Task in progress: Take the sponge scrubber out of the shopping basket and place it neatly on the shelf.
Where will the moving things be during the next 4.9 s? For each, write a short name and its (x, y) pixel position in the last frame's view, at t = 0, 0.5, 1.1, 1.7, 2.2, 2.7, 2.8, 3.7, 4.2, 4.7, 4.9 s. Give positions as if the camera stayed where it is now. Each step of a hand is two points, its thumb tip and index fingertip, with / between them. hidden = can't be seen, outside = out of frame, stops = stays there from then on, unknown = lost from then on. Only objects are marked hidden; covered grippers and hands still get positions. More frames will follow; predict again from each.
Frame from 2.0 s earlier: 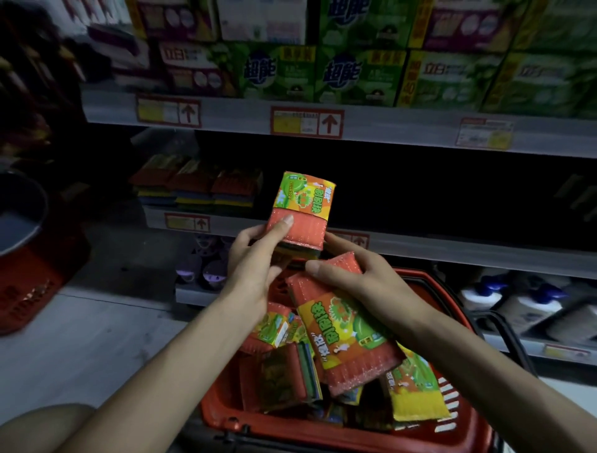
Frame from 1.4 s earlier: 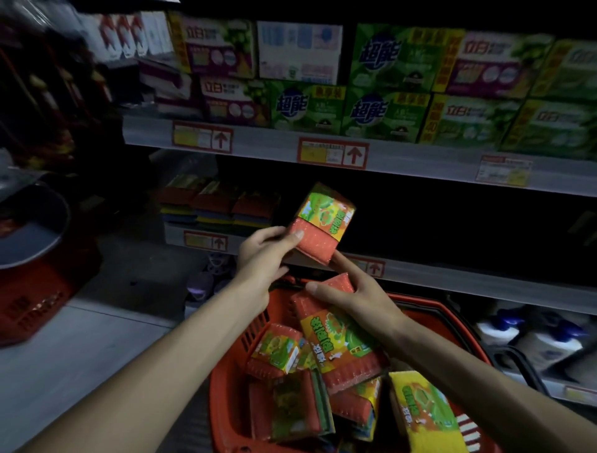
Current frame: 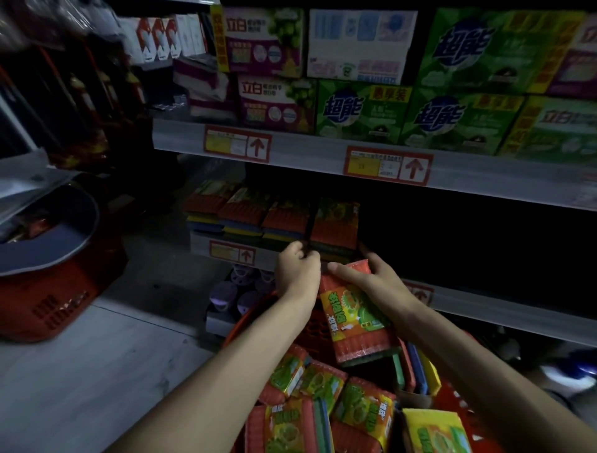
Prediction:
red-topped sponge pack: (355, 313) (349, 311) (349, 314) (409, 328) (424, 327) (423, 290) (425, 291) (410, 232) (382, 236) (376, 237) (375, 237)
left hand: (312, 252)/(300, 240) (307, 248)/(305, 245) (305, 247)/(308, 246) (388, 262)/(383, 280) (422, 277)/(407, 296) (415, 285)/(393, 284) (416, 294)/(399, 293) (401, 252)/(375, 242) (378, 265)/(351, 240) (366, 265)/(348, 245) (359, 267)/(345, 249)
right hand: (330, 266)/(346, 255) (324, 264)/(344, 254) (324, 266)/(340, 258) (413, 253)/(392, 264) (423, 292)/(402, 323) (463, 268)/(444, 267) (468, 259)/(452, 259) (412, 269)/(428, 254) (388, 265)/(409, 248) (387, 278)/(400, 247) (377, 282)/(395, 249)

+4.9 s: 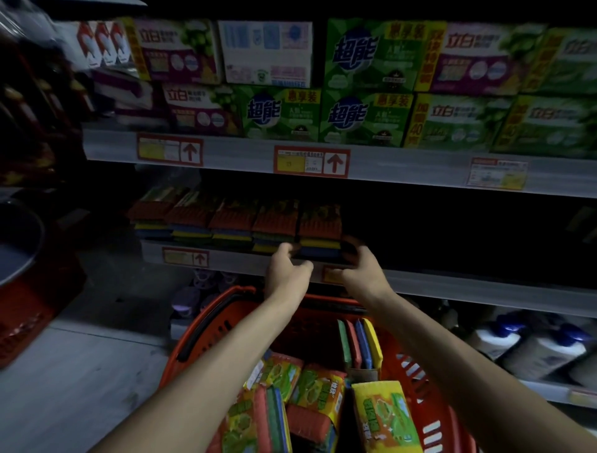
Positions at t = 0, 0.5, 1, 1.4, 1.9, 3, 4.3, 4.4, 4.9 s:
left hand: (304, 258)/(292, 242) (301, 256)/(298, 245) (291, 254)/(287, 244) (289, 251)/(270, 233) (282, 254)/(276, 242) (282, 258)/(287, 256) (266, 377)/(261, 345) (278, 378)/(266, 345) (366, 397)/(347, 375)
right hand: (322, 270)/(338, 239) (329, 275)/(333, 256) (332, 271)/(343, 239) (330, 271)/(342, 232) (341, 255)/(346, 249) (344, 252)/(340, 248) (401, 414)/(398, 388) (412, 410)/(408, 383) (480, 424)/(480, 402)

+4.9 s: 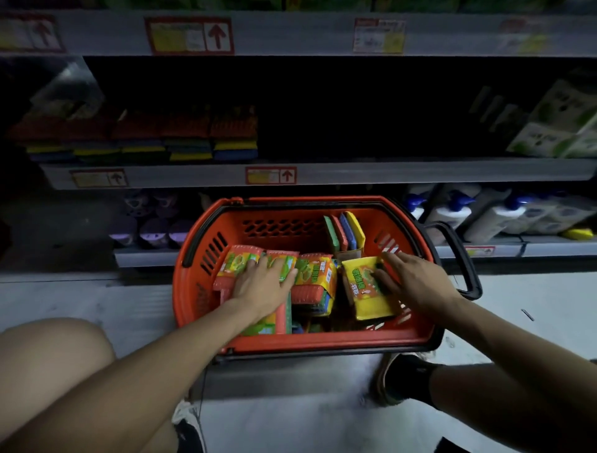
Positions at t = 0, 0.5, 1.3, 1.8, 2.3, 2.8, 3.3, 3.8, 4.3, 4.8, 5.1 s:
yellow-topped sponge pack: (344, 234) (344, 234) (362, 227) (344, 186) (322, 178) (293, 181) (279, 160) (297, 181) (300, 152) (306, 134) (313, 120)
yellow-topped sponge pack: (369, 287) (369, 287) (386, 287) (395, 243) (404, 204) (371, 210) (362, 216) (386, 237) (383, 215) (348, 220) (337, 202)
left hand: (293, 271)/(280, 261) (312, 269)/(304, 253) (379, 235)/(343, 209) (334, 184)/(331, 157) (316, 208)/(313, 138) (275, 191)/(271, 158) (252, 184)/(252, 138) (291, 150)/(280, 146) (284, 145)/(277, 147) (288, 135)/(279, 147) (301, 135)/(296, 142)
right hand: (375, 269)/(381, 257) (361, 283)/(378, 247) (373, 282)/(394, 249) (381, 274)/(401, 213) (388, 236)/(417, 158) (361, 197)/(370, 158) (347, 208)/(340, 165) (364, 216)/(340, 178) (370, 173)/(361, 156) (326, 170)/(327, 149) (320, 161)/(324, 142)

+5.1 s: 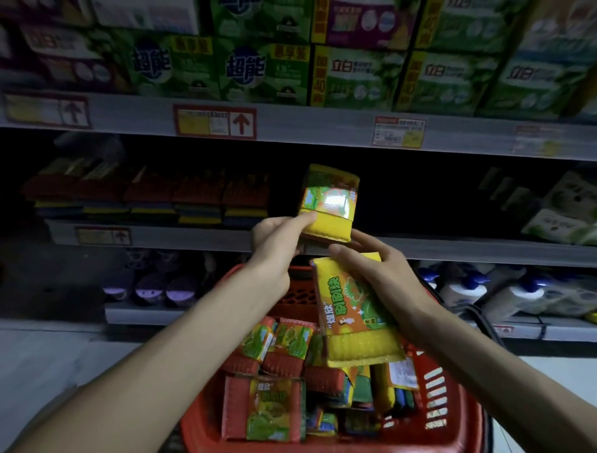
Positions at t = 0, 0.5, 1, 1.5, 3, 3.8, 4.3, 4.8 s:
yellow-topped sponge pack: (329, 204) (316, 186) (296, 193) (292, 198) stops
yellow-topped sponge pack: (356, 309) (337, 282) (324, 277) (328, 278) (394, 289) (346, 218) (366, 215) (364, 202)
left hand: (316, 215)/(310, 223) (298, 207)/(295, 214) (269, 233)/(281, 219) (271, 227)/(265, 220) (410, 272)/(367, 243) (373, 240)/(322, 228) (361, 229)/(338, 210) (352, 221)/(330, 206)
right hand: (336, 250)/(340, 227) (315, 234)/(329, 210) (296, 232)/(308, 216) (293, 235)/(308, 209) (409, 219)/(384, 231) (392, 239)/(384, 232) (379, 248)/(384, 234) (372, 233)/(380, 215)

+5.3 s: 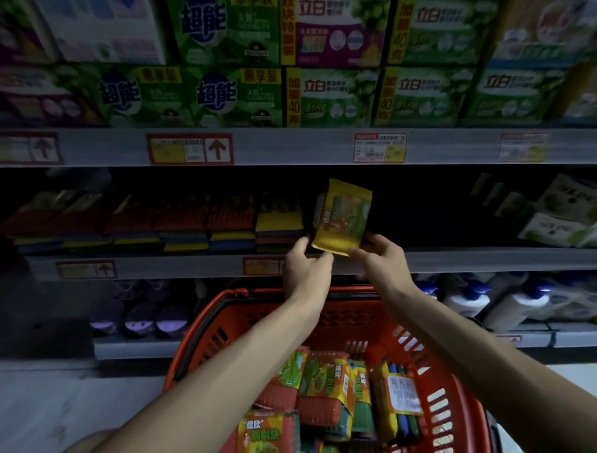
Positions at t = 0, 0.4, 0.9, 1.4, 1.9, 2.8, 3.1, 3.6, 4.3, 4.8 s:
yellow-topped sponge pack: (341, 218) (331, 217) (328, 217) stops
left hand: (323, 252)/(305, 232) (320, 248)/(304, 232) (312, 246)/(304, 234) (281, 249)/(281, 252) (277, 250)/(275, 253) (276, 250)/(272, 253) (276, 249)/(275, 252) (288, 256)/(290, 257) (286, 317)/(292, 321) (232, 410)/(234, 372)
right hand: (351, 246)/(353, 232) (343, 252)/(347, 228) (343, 252)/(345, 227) (339, 247)/(333, 252) (338, 247)/(334, 251) (334, 248)/(329, 250) (331, 245)/(328, 250) (323, 252)/(321, 257) (346, 333)/(349, 330) (387, 408)/(397, 387)

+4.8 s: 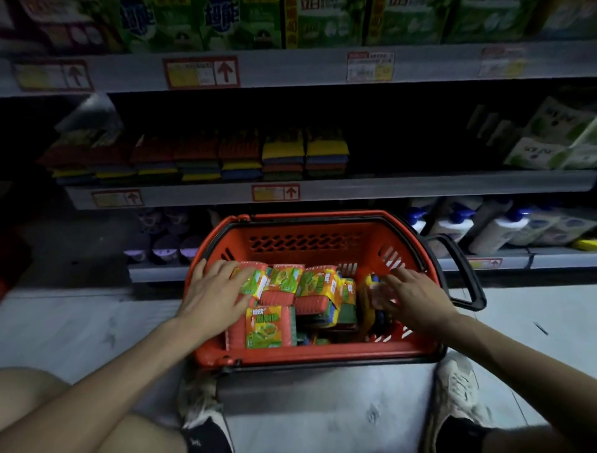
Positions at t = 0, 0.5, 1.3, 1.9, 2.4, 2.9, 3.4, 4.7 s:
red-topped sponge pack: (282, 284) (282, 284) (282, 284) (282, 284) (347, 283) (353, 279) (367, 246) (378, 220)
red-topped sponge pack: (316, 290) (316, 290) (316, 290) (316, 290) (388, 285) (396, 282) (437, 258) (455, 230)
left hand: (250, 297)/(250, 273) (278, 285)/(270, 274) (331, 280)/(327, 257) (349, 290)/(352, 257) (352, 302)/(361, 249) (370, 287)/(364, 254) (381, 237)/(358, 211) (392, 229)/(377, 183)
right hand: (373, 294)/(383, 285) (401, 305)/(399, 272) (431, 285)/(445, 280) (386, 280)/(409, 269) (380, 284)/(408, 273) (391, 279)/(409, 264) (426, 223)/(425, 233) (451, 185)/(426, 214)

